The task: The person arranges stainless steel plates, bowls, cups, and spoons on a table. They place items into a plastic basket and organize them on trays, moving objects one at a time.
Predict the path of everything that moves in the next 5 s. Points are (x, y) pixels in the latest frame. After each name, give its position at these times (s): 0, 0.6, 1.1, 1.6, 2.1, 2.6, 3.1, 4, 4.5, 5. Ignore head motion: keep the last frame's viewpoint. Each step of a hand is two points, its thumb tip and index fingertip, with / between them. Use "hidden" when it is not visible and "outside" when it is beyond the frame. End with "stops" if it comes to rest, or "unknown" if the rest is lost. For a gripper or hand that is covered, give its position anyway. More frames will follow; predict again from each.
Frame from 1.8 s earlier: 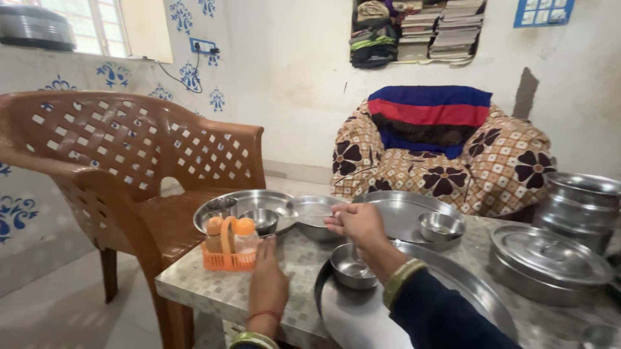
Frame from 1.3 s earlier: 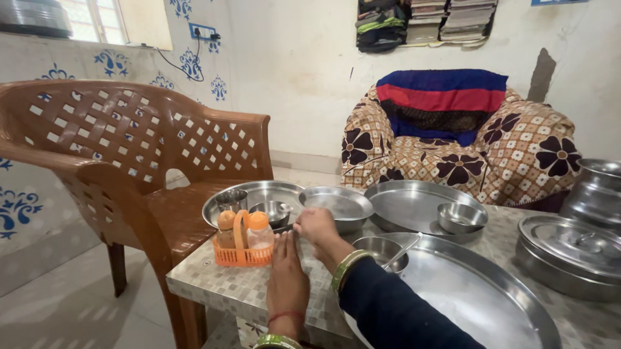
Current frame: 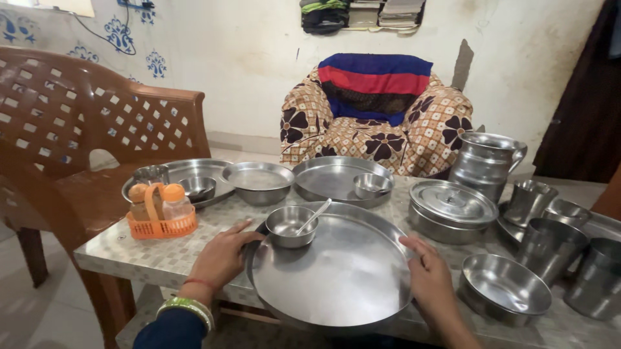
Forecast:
large steel plate: (330, 267) (332, 259) (321, 256) stops
wide steel bowl: (505, 288) (505, 288) (505, 288) (528, 289) outside outside outside hidden hidden hidden
left hand: (248, 249)/(263, 237) (239, 228)/(256, 211) (436, 231)/(444, 219) (513, 299)/(519, 280) outside/(590, 324) outside outside outside (501, 283)/(500, 243) (478, 279)/(476, 243)
right hand: (411, 260)/(403, 242) (419, 251)/(417, 229) (491, 290)/(497, 263) (526, 334)/(525, 310) outside outside outside outside (511, 291)/(506, 278) (486, 283)/(488, 277)

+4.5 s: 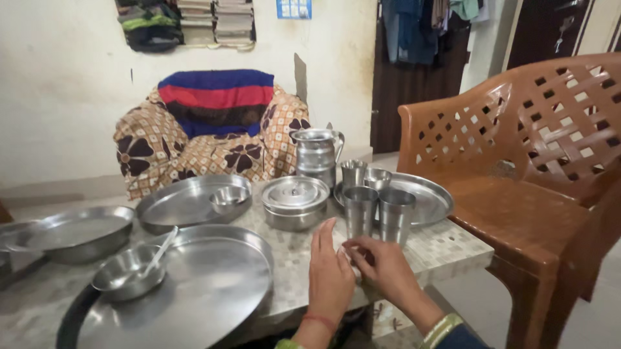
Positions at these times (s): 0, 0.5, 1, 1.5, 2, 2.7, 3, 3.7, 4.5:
left hand: (342, 251)/(334, 218) (335, 252)/(327, 222) (338, 256)/(326, 224) (335, 257)/(323, 221) (324, 235)/(322, 211) (332, 235)/(328, 204) (328, 240)/(321, 211) (326, 235)/(321, 207) (340, 199)/(338, 201)
right hand: (352, 254)/(348, 244) (339, 253)/(340, 248) (334, 254)/(335, 245) (336, 249)/(334, 242) (342, 247)/(337, 243) (346, 263)/(331, 247) (342, 272)/(329, 255) (351, 234)/(340, 238) (434, 207)/(433, 204)

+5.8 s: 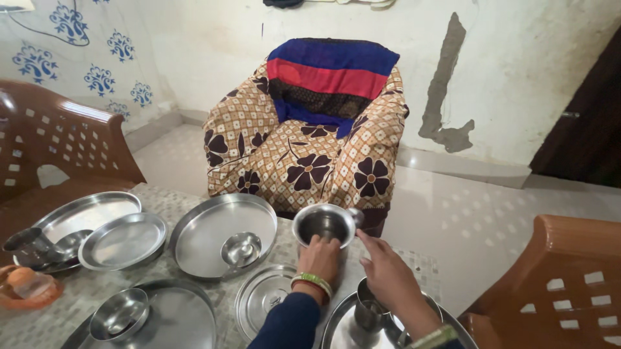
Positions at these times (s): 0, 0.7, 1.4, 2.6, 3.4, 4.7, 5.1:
steel jug with handle: (324, 231) (314, 219) (309, 224) stops
round steel plate: (388, 328) (388, 328) (388, 328) outside outside (405, 324) (405, 324)
small flared steel cup: (369, 302) (369, 302) (381, 292) (377, 298) stops
left hand: (335, 251)/(335, 250) (319, 234)/(318, 236) (378, 316)/(390, 263) (351, 298)/(349, 299) (350, 299)/(352, 300) outside/(268, 335) outside/(216, 326)
right hand: (364, 261)/(361, 230) (403, 283)/(399, 254) (426, 340)/(425, 318) outside outside outside/(329, 339) outside/(279, 311)

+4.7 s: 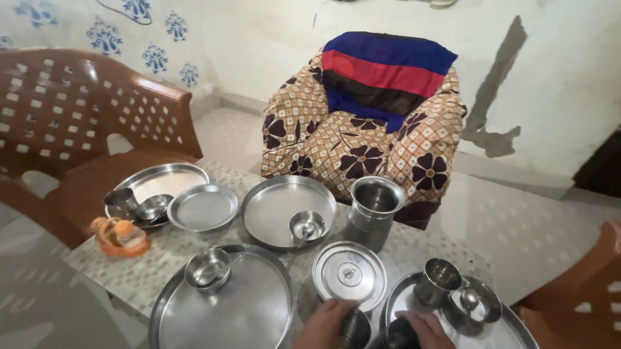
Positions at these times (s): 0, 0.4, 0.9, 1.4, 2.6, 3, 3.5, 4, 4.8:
tall steel tumbler: (351, 330) (330, 310) (270, 283) (266, 254) (186, 213) (212, 194) (203, 198) (193, 204) (181, 259)
tall steel tumbler: (400, 335) (376, 315) (328, 275) (295, 224) (255, 192) (256, 173) (244, 180) (240, 183) (246, 182)
left hand: (344, 329)/(359, 299) (340, 334)/(331, 282) (271, 301)/(260, 255) (263, 271)/(254, 229) (181, 221)/(162, 186) (212, 199)/(190, 166) (207, 199)/(185, 171) (195, 207)/(175, 179) (166, 267)/(164, 237)
right hand: (402, 339)/(400, 310) (377, 342)/(373, 278) (315, 303)/(315, 246) (280, 235)/(293, 199) (242, 201)/(255, 173) (243, 177)/(253, 160) (241, 179)/(243, 177) (242, 181)/(240, 177) (194, 222)/(186, 211)

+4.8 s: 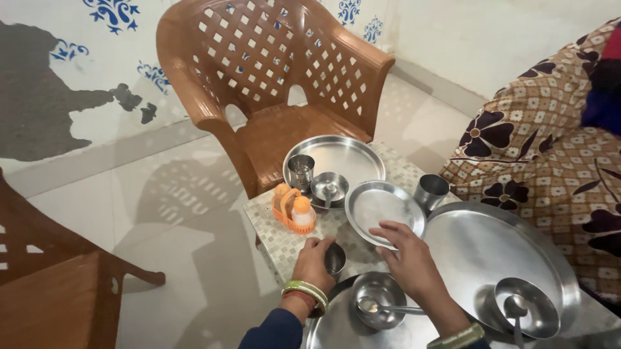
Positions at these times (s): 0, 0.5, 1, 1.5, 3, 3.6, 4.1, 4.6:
large steel plate: (374, 325) (374, 325) (374, 325) outside outside outside (401, 312) (401, 312)
tall steel tumbler: (333, 259) (319, 269) (319, 269) (319, 269) (331, 258) (323, 266) stops
left hand: (326, 275)/(333, 239) (379, 260)/(390, 229) (408, 291)/(422, 279) (373, 344)/(383, 335) (326, 269)/(322, 258) (324, 293)/(324, 255) outside outside
right hand: (380, 249)/(374, 229) (451, 298)/(454, 284) outside/(470, 337) outside outside outside outside outside

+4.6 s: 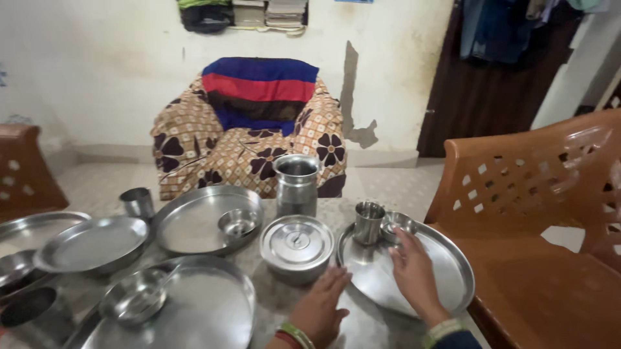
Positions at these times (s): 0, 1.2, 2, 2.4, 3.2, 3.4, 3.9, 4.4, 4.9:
small flared steel cup: (368, 222) (363, 198) stops
small steel bowl: (398, 227) hidden (378, 230) (376, 225) stops
steel spoon: hidden hidden (387, 233) (388, 225) stops
left hand: (344, 314)/(348, 277) (367, 298)/(370, 296) (372, 315)/(368, 293) (371, 312)/(370, 289) (367, 307)/(365, 279) (367, 309)/(365, 272) (367, 322)/(359, 276) (305, 300)/(271, 268) (300, 300)/(271, 268)
right hand: (391, 249)/(396, 226) (374, 195)/(371, 197) (400, 234)/(396, 234) (411, 233)/(401, 223) (457, 291)/(465, 279) (459, 292)/(465, 280) (429, 285)/(446, 262) (319, 290)/(322, 258) (315, 286)/(321, 254)

